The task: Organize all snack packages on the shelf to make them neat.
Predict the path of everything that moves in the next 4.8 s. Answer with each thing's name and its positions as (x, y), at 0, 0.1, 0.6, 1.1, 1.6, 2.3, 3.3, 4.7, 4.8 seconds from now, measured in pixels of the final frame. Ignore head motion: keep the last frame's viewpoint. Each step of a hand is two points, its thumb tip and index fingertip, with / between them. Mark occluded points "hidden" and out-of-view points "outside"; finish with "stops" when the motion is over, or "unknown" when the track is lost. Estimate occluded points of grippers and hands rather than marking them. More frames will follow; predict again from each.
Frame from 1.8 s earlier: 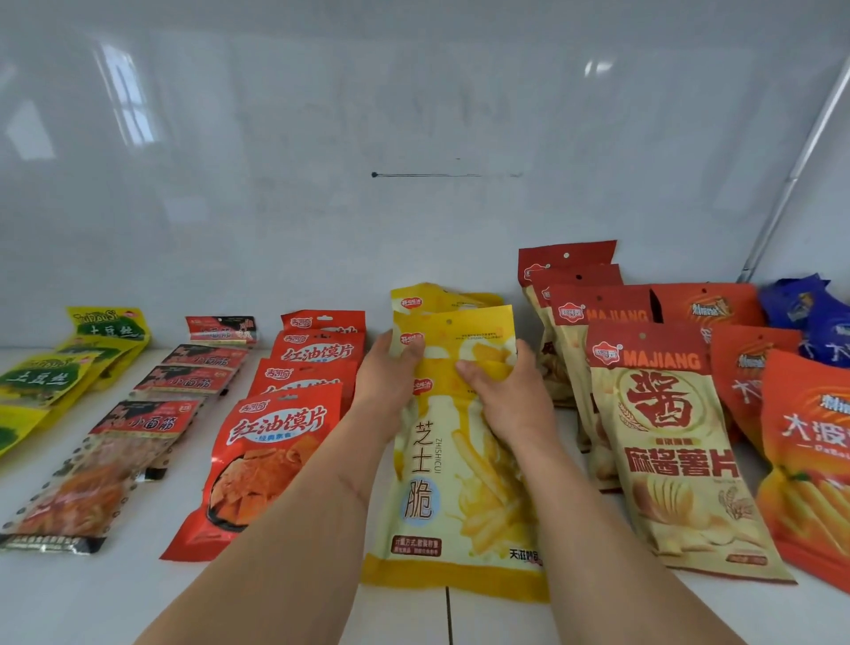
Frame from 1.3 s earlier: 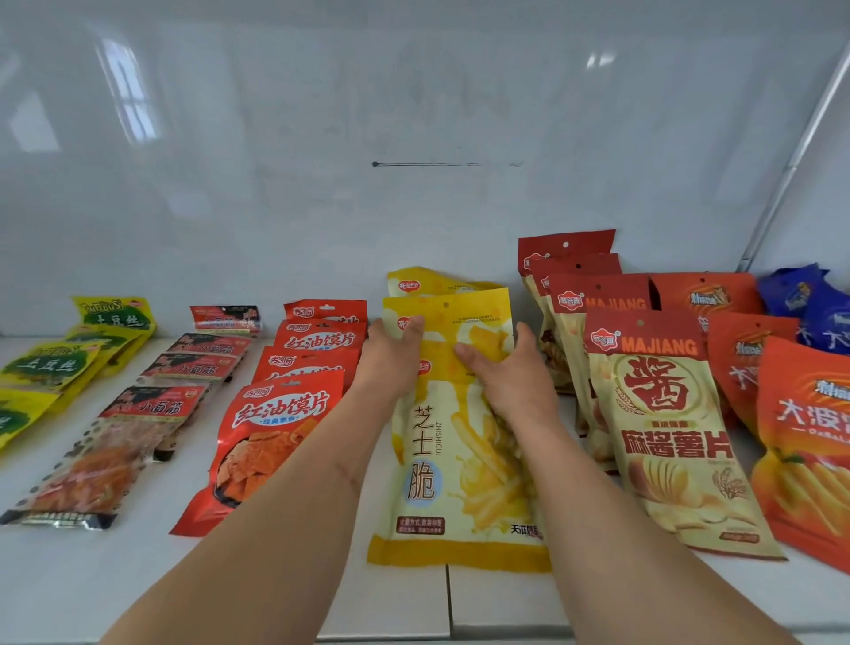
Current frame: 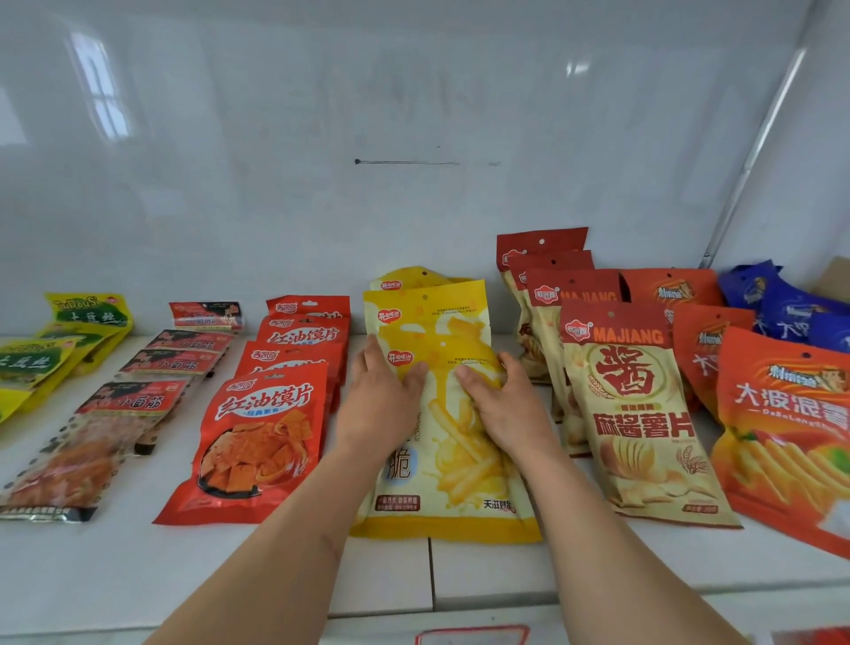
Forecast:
yellow cheese crisp bags: (442, 423) (442, 425) (450, 426) (444, 407) (439, 400) (439, 396) (430, 431) stops
red and cream Majiang chip bags: (637, 406) (637, 406) (637, 406) (637, 406) (637, 406) (637, 406) (627, 410) (593, 415) (590, 415)
left hand: (424, 360)/(367, 330) (424, 357)/(360, 328) (495, 474)/(452, 426) (480, 429)/(441, 370) (475, 423)/(438, 370) (461, 413)/(435, 369) (596, 325)/(552, 333) (565, 315)/(544, 340) (569, 313)/(540, 337)
right hand: (457, 362)/(497, 346) (462, 354)/(499, 340) (422, 298)/(442, 275) (407, 303)/(423, 293) (423, 278)/(446, 270) (464, 334)/(480, 330) (662, 327)/(656, 340) (602, 338)/(610, 352) (603, 335)/(598, 351)

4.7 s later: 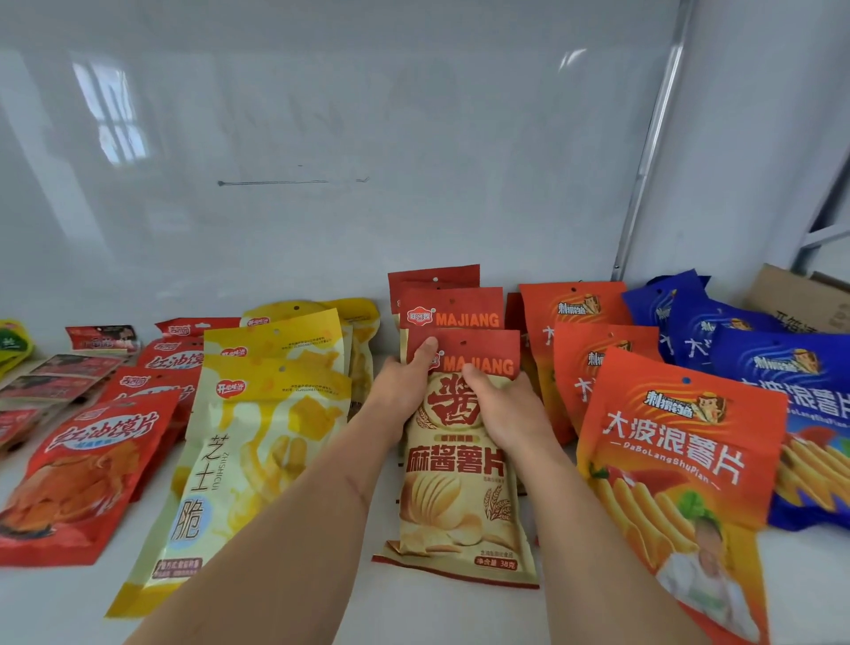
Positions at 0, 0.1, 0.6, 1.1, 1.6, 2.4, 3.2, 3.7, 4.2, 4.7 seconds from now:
red and cream Majiang chip bags: (460, 446) (459, 445) (468, 443) (454, 428) (453, 425) (452, 433) (449, 445) stops
orange wavy chip bags: (677, 479) (677, 479) (677, 479) (677, 479) (677, 479) (677, 479) (663, 470) (627, 440) (605, 444) (608, 429)
left hand: (435, 337)/(425, 362) (436, 335)/(424, 359) (492, 415)/(459, 367) (499, 444)/(470, 389) (496, 435)/(470, 389) (469, 408)/(402, 370) (634, 488)/(582, 427) (668, 470)/(599, 421) (642, 431)/(557, 385) (633, 417)/(557, 365)
right hand: (466, 362)/(479, 377) (461, 360)/(481, 374) (467, 300)/(506, 288) (425, 311)/(443, 302) (424, 313)/(443, 320) (470, 351)/(468, 374) (714, 452)/(741, 438) (683, 411)/(699, 390) (638, 395)/(674, 382) (635, 356)/(672, 349)

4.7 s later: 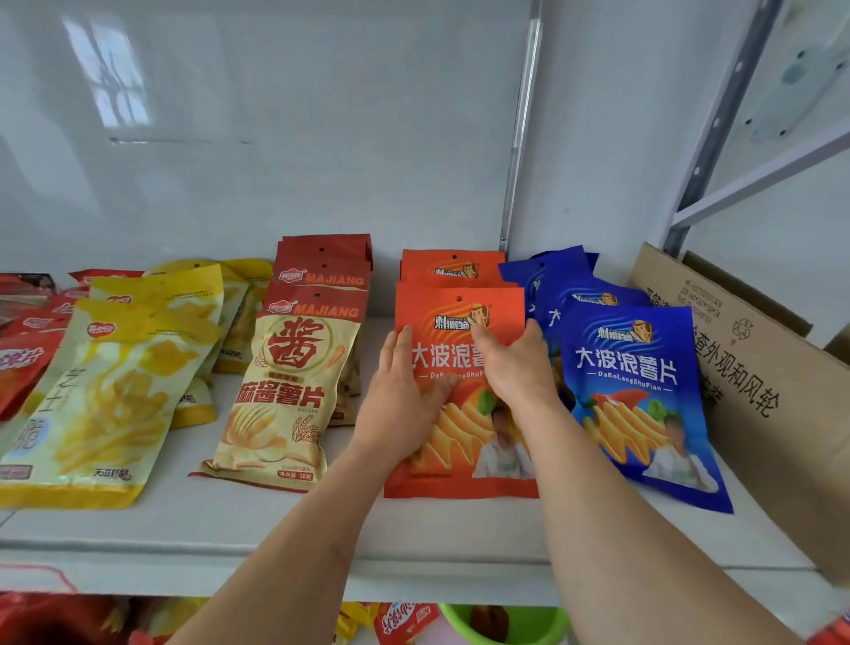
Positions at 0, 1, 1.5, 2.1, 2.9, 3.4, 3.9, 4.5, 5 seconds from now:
orange wavy chip bags: (460, 386) (455, 384) (463, 385) (454, 380) (445, 377) (445, 401) stops
blue wavy chip bags: (635, 396) (635, 396) (635, 396) (635, 396) (635, 396) (619, 390) (598, 396) (597, 406) (590, 408)
left hand: (454, 370)/(402, 322) (481, 409)/(465, 374) (485, 407)/(456, 401) (490, 397)/(464, 352) (486, 393)/(451, 346) (605, 378)/(554, 340) (616, 384)/(552, 372) (585, 327)/(539, 336) (572, 303)/(555, 319)
right hand: (478, 318)/(531, 316) (467, 333)/(521, 320) (432, 287)/(451, 257) (414, 287)/(427, 274) (509, 309)/(518, 289) (643, 367)/(668, 342) (621, 389)/(668, 357) (611, 330)/(648, 322) (603, 323)/(637, 320)

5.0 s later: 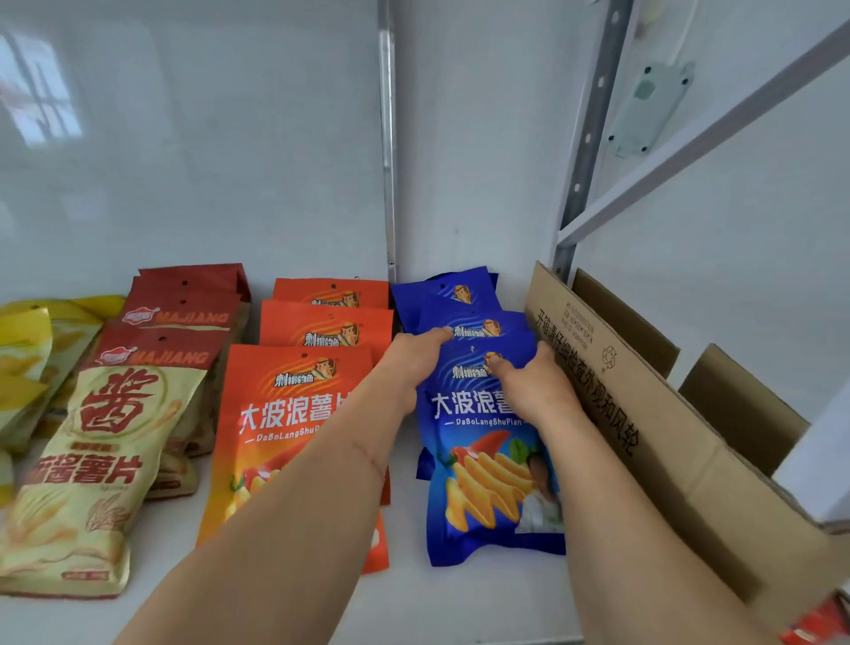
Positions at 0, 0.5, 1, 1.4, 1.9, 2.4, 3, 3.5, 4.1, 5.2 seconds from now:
blue wavy chip bags: (489, 439) (495, 410) (504, 454) (496, 463) (479, 449) (472, 435) (474, 421) (466, 400) (470, 381) (468, 385)
left hand: (455, 330)/(443, 346) (461, 300)/(451, 327) (461, 341)/(436, 362) (473, 409)/(432, 401) (470, 416)/(431, 392) (447, 398)/(414, 376) (485, 421)/(451, 382) (485, 437)/(474, 382) (495, 413)/(489, 375) (499, 412)/(480, 388)
right hand: (489, 350)/(530, 343) (496, 337)/(520, 328) (503, 359)/(541, 330) (507, 408)/(558, 377) (511, 401)/(551, 390) (494, 395)/(548, 384) (491, 386)/(542, 383) (460, 313)/(481, 288) (451, 306)/(466, 286) (464, 295)/(480, 271)

